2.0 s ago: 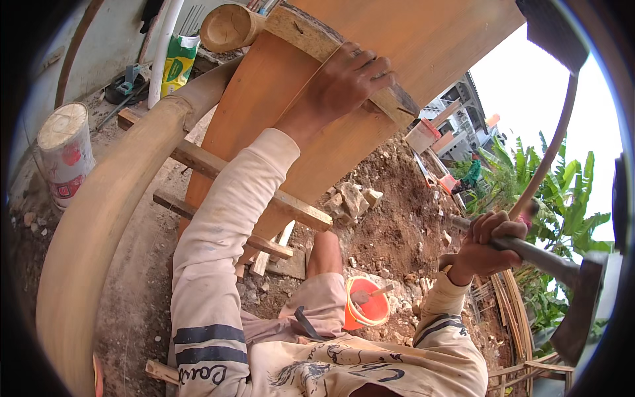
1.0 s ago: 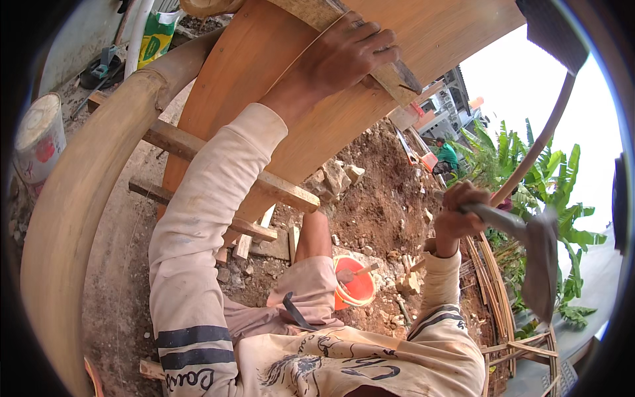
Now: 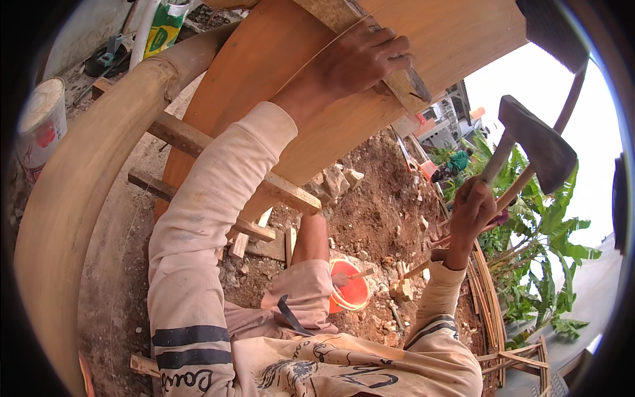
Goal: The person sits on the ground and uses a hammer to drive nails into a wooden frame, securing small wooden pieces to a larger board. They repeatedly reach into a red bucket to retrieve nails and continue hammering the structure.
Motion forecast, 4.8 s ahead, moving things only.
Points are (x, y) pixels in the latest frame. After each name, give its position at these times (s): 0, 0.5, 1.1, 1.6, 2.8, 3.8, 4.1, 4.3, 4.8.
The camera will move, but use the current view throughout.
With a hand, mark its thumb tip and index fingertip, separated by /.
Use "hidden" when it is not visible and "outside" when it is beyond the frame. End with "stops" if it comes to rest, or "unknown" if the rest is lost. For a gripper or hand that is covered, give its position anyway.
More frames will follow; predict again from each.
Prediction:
metal-handled hatchet: (503, 151) (579, 274) (446, 144) (478, 148) (525, 170) (434, 192) (403, 280) (371, 327) (313, 372)
left hand: (390, 59)/(406, 55) (396, 54)/(411, 50) (396, 60)/(411, 56) (390, 47)/(405, 42) (388, 61)/(405, 46) (372, 75)/(393, 38) (386, 116)/(393, 59) (385, 212)/(384, 188) (333, 283)/(333, 284)
right hand: (482, 185)/(464, 194) (557, 262)/(530, 231) (455, 175)/(445, 181) (488, 207)/(465, 206) (523, 216)/(491, 208) (426, 198)/(419, 209) (402, 285)/(386, 298) (369, 329)/(355, 340) (314, 372)/(303, 379)

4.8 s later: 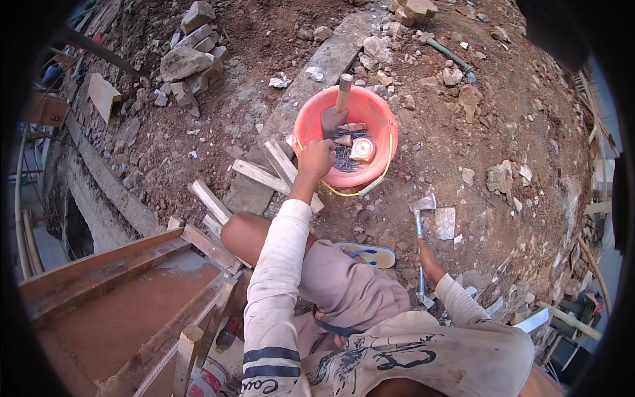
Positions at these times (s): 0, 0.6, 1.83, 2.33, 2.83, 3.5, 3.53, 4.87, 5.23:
metal-handled hatchet: (420, 236) (417, 235) (416, 237) (417, 235) (417, 223) (437, 253) (433, 262) (414, 244) (409, 242)
steel nail: hidden hidden hidden (342, 136) (255, 294) outside outside hidden hidden
left hand: (331, 153)/(332, 148) (343, 158)/(333, 152) (340, 151)/(340, 150) (340, 146)/(339, 131) (264, 296)/(259, 288) unknown
right hand: (420, 238)/(416, 252) (417, 241)/(414, 256) (414, 241)/(411, 255) (414, 231)/(411, 245) (417, 207)/(413, 221) (438, 185)/(420, 198) (435, 191)/(417, 204) (407, 245)/(412, 249) (390, 160)/(392, 154)

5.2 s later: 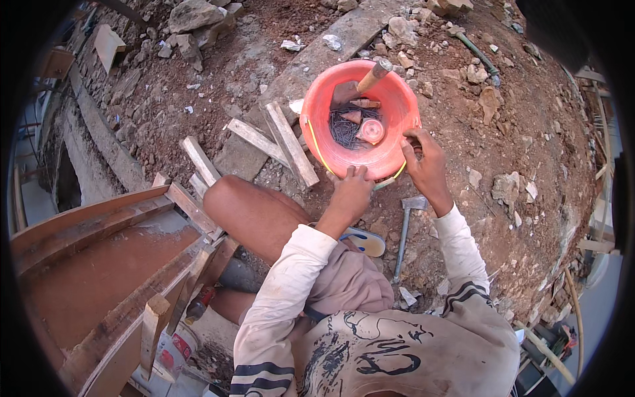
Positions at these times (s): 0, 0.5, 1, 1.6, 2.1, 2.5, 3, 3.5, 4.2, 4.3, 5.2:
red bucket with yellow handle: (360, 120) (360, 120) (363, 120) (361, 117) (361, 114) (362, 118) (363, 115) (357, 110) (354, 106) stops
left hand: (368, 193)/(368, 186) (368, 194)/(367, 188) (371, 193)/(370, 185) (370, 188)/(373, 171) (368, 184)/(369, 175) (369, 187)/(371, 178) (369, 186)/(369, 177) (367, 152)/(364, 151) (340, 127)/(348, 127) (347, 123)/(351, 127) (353, 126)/(356, 121)
right hand: (401, 145)/(404, 139) (358, 152)/(347, 135) (366, 120)/(360, 117) (339, 130)/(339, 127) (346, 116)/(351, 117) (351, 124)/(353, 119) (341, 130)/(346, 127) (355, 114)/(354, 119) (355, 110)/(353, 111) (358, 106)/(358, 108) (372, 122)/(372, 117)

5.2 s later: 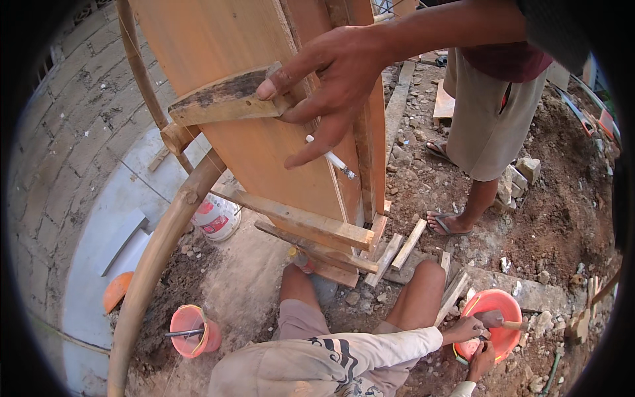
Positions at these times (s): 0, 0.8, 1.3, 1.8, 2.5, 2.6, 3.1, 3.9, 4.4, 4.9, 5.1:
red bucket with yellow handle: (488, 326) (482, 334) (484, 336) (482, 333) (477, 336) stops
wooden-handled trowel: (501, 323) (501, 323) (501, 323) (501, 323) (501, 323) (501, 323) (501, 323) (495, 349) (490, 359) (459, 362) (459, 362)
left hand: (480, 331)/(483, 331) (459, 344)/(465, 337) (461, 345)/(465, 338) (456, 349)/(457, 348) (448, 353)/(450, 350) (448, 353)/(449, 351) stops
right hand: (482, 342)/(484, 341) (471, 354)/(472, 355) (471, 356)/(473, 357) (480, 348)/(485, 345) (467, 336)/(473, 335) (475, 340)/(480, 338) (459, 342)/(462, 335) (482, 350)/(492, 338) (478, 374)/(482, 369) (485, 331)/(487, 328) (483, 326)/(483, 324)

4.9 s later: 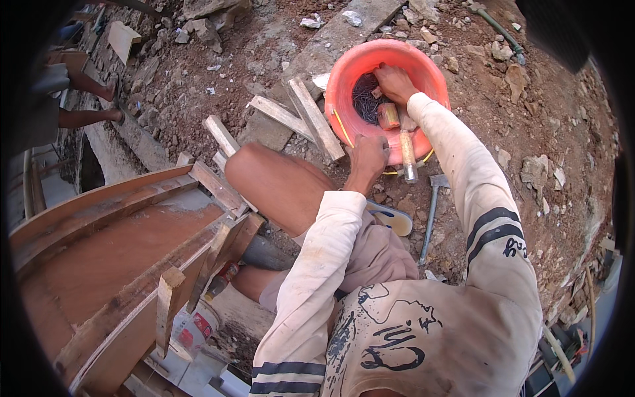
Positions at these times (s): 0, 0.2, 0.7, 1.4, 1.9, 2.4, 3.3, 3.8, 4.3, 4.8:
few long dark nails: hidden hidden hidden (370, 81) (376, 86) (371, 82) (362, 75) (373, 64) (378, 49) hidden
right hand: (379, 81)/(377, 77) (372, 80)/(370, 77) (376, 84)/(368, 82) (371, 85)/(367, 86) (376, 80)/(370, 84) (380, 84)/(381, 77) (368, 79)/(367, 77) (379, 68)/(374, 68) (378, 60)/(372, 56) (365, 93)/(361, 85)

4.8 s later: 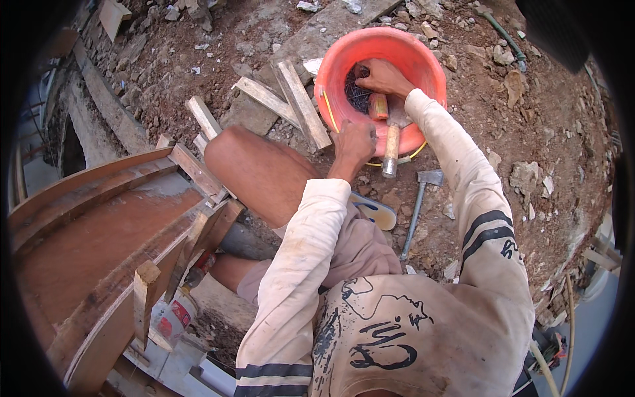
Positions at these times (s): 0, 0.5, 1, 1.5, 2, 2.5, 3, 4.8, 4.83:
red bucket with yellow handle: (380, 92) (381, 93) (381, 92) (377, 83) (380, 86) (382, 85) (378, 80) (360, 166) (360, 166)
few long dark nails: hidden hidden hidden (417, 64) (405, 63) (393, 63) (389, 83) (280, 156) (263, 152)
left hand: (371, 137)/(369, 135) (371, 137)/(370, 135) (372, 136)/(371, 134) (364, 114)/(363, 112) (366, 121)/(366, 116) (369, 119)/(366, 113) (372, 113)/(368, 110) (233, 152)/(252, 129) (239, 160)/(254, 133)
right hand: (361, 80)/(358, 72) (370, 84)/(366, 75) (375, 65)/(376, 58) (402, 60)/(395, 73) (364, 61)/(362, 56) (401, 50)/(394, 51) (387, 87)/(383, 97) (274, 165)/(277, 159) (272, 172)/(274, 165)

